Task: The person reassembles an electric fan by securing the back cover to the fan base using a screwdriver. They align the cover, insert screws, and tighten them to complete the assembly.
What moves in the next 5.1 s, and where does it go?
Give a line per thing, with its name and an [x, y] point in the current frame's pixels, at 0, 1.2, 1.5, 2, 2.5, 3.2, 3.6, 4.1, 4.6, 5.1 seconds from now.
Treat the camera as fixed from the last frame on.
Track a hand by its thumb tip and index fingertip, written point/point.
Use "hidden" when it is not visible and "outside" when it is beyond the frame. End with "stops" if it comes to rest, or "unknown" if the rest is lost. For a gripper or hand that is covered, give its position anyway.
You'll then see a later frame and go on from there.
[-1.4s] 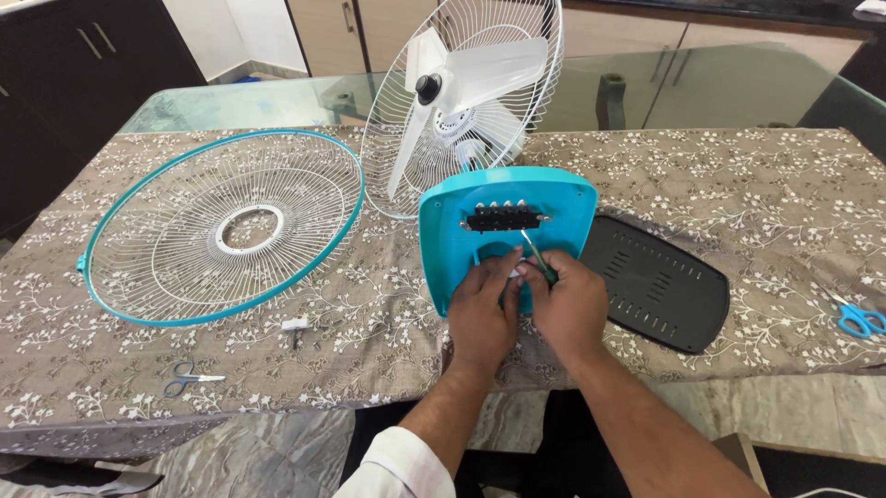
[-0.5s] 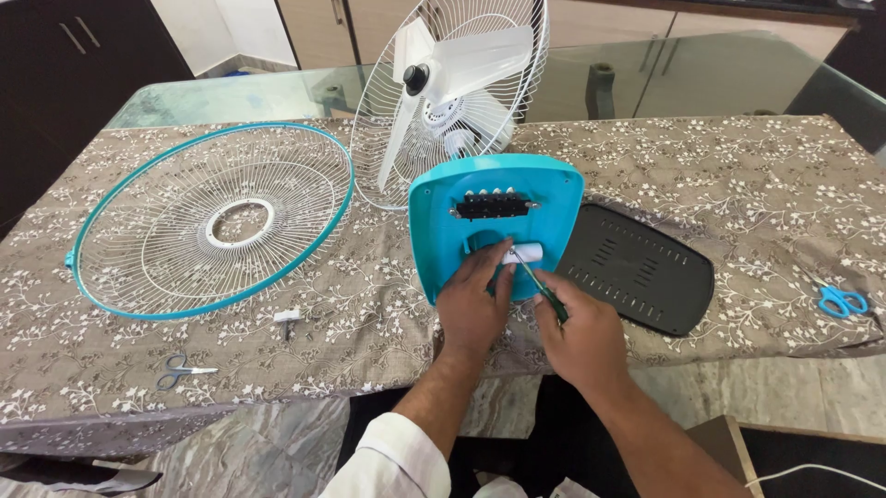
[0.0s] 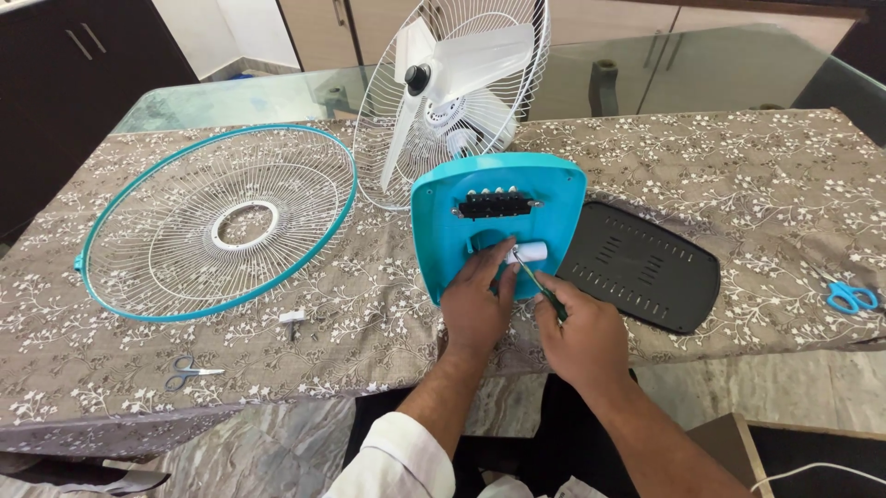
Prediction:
green-handled screwdriver: [544, 290] [524, 286] [528, 284] stops
right hand: [538, 298]/[540, 273] [530, 292]/[516, 287] [534, 293]/[521, 289] [535, 292]/[523, 288] [535, 292]/[522, 286] [539, 281]/[523, 292] [537, 278]/[526, 290] [539, 273]/[523, 285] stops

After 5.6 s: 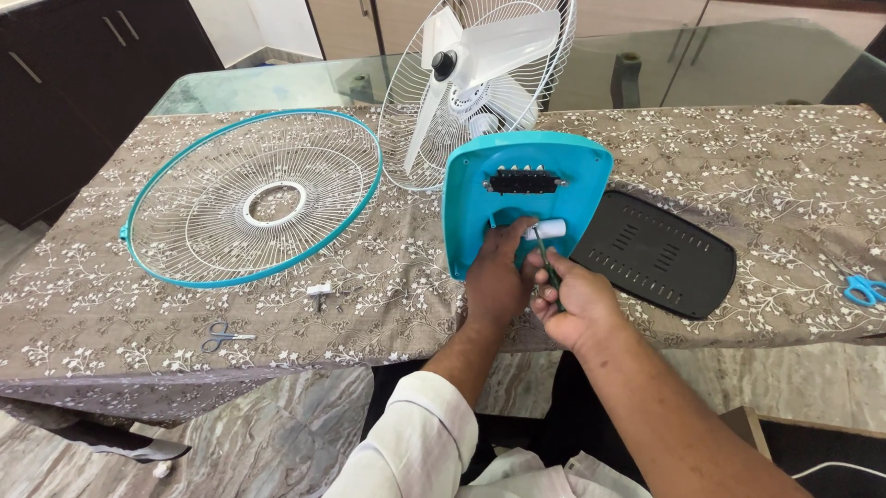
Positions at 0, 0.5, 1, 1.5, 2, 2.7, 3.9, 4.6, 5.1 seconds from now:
green-handled screwdriver: [548, 268] [547, 272] [549, 274] [545, 264] [538, 255] [572, 289] [506, 308] [360, 301] [378, 296]
left hand: [538, 256]/[532, 220] [535, 253]/[530, 220] [535, 255]/[534, 221] [535, 256]/[534, 221] [534, 262]/[534, 221] [519, 248]/[515, 220] [504, 326]/[493, 310] [354, 305]/[351, 304] [397, 316]/[382, 299]
right hand: [552, 254]/[538, 260] [545, 254]/[539, 257] [551, 251]/[545, 263] [549, 251]/[538, 259] [545, 247]/[535, 262] [572, 264]/[561, 273] [545, 291]/[540, 285] [544, 290]/[541, 288] [532, 293]/[529, 290]

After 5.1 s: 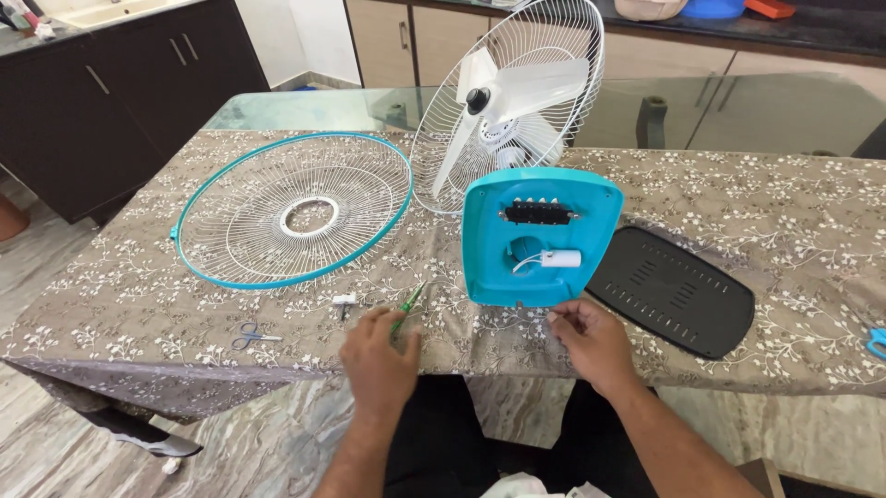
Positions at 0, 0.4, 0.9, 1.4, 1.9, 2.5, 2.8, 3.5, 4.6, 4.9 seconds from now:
black plastic base cover: [669, 290] [669, 290] [671, 287] [671, 288] [688, 274] [634, 328] [570, 315] [548, 252] [544, 245] [536, 245]
left hand: [418, 330]/[405, 312] [510, 375]/[490, 334] [523, 401]/[510, 338] [513, 400]/[511, 338] [511, 401]/[511, 338] [527, 399]/[506, 339] [537, 416]/[503, 345] [472, 292]/[459, 281] [479, 291]/[463, 292] [478, 288]/[461, 291]
right hand: [550, 318]/[548, 315] [613, 315]/[623, 292] [630, 324]/[637, 322] [653, 342]/[656, 334] [755, 303]/[757, 307] [720, 307]/[701, 309] [652, 308]/[633, 308] [594, 292]/[596, 290] [604, 291]/[601, 280] [599, 295]/[599, 282]

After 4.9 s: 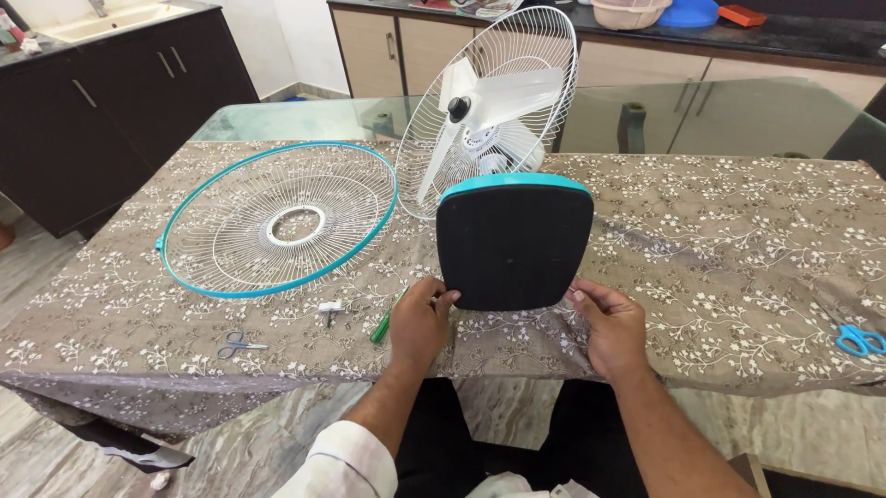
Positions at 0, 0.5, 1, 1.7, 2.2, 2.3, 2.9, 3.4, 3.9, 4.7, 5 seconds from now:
left hand: [458, 292]/[442, 295] [457, 290]/[439, 293] [458, 292]/[441, 269] [451, 287]/[440, 276] [461, 290]/[442, 283] [461, 291]/[442, 283] [465, 295]/[439, 262] [472, 203]/[460, 179] [483, 213]/[465, 181] [485, 301]/[459, 263] [482, 298]/[456, 271]
right hand: [576, 296]/[576, 284] [567, 299]/[572, 285] [557, 294]/[564, 263] [555, 289]/[558, 288] [556, 294]/[562, 295] [556, 293]/[562, 290] [555, 289]/[559, 275] [564, 194]/[567, 178] [566, 200]/[572, 194] [533, 297]/[557, 266] [532, 299]/[561, 269]

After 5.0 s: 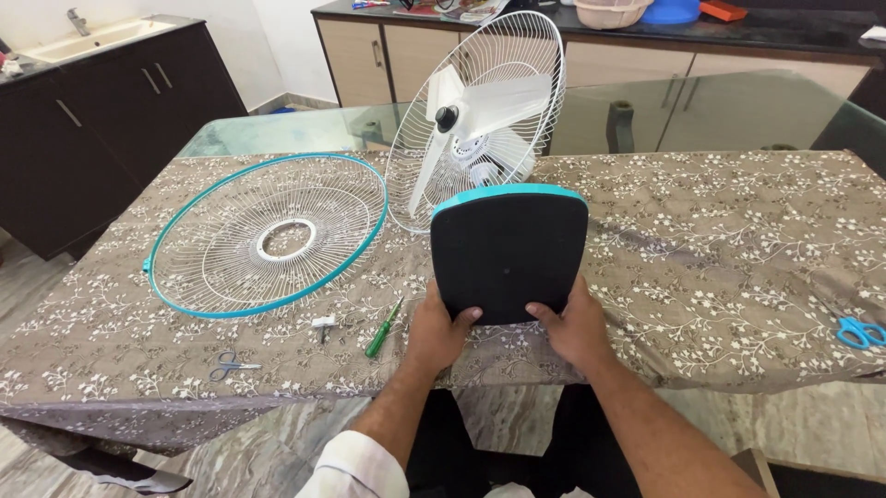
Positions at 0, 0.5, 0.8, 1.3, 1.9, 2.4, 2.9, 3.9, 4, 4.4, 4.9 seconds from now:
left hand: [479, 308]/[451, 281] [478, 289]/[451, 262] [477, 266]/[447, 249] [475, 232]/[454, 208] [474, 228]/[448, 204] [472, 272]/[447, 254] [467, 299]/[446, 278] [337, 328]/[334, 323] [333, 336]/[330, 330] [334, 341]/[331, 329] [343, 341]/[337, 337]
right hand: [530, 307]/[558, 275] [538, 280]/[552, 253] [544, 259]/[558, 237] [550, 233]/[564, 210] [552, 216]/[566, 190] [544, 257]/[563, 239] [533, 309]/[550, 285] [429, 362]/[431, 347] [421, 369]/[415, 350] [423, 356]/[403, 331] [410, 360]/[400, 349]

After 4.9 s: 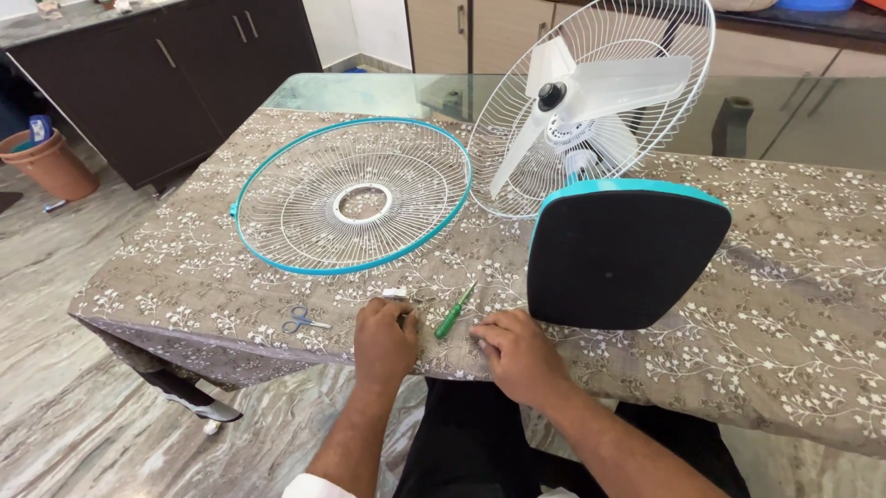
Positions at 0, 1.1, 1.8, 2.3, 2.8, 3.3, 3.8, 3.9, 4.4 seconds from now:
left hand: [415, 313]/[409, 308] [502, 299]/[510, 295] [533, 322]/[524, 298] [530, 321]/[526, 301] [530, 323]/[528, 296] [528, 322]/[524, 296] [531, 323]/[526, 298] [532, 321]/[526, 297] [491, 297]/[473, 274]
right hand: [483, 344]/[473, 332] [547, 339]/[546, 333] [540, 324]/[543, 323] [541, 324]/[557, 320] [540, 325]/[562, 330] [540, 325]/[542, 317] [542, 321]/[552, 322] [539, 323]/[554, 329] [540, 324]/[550, 332]

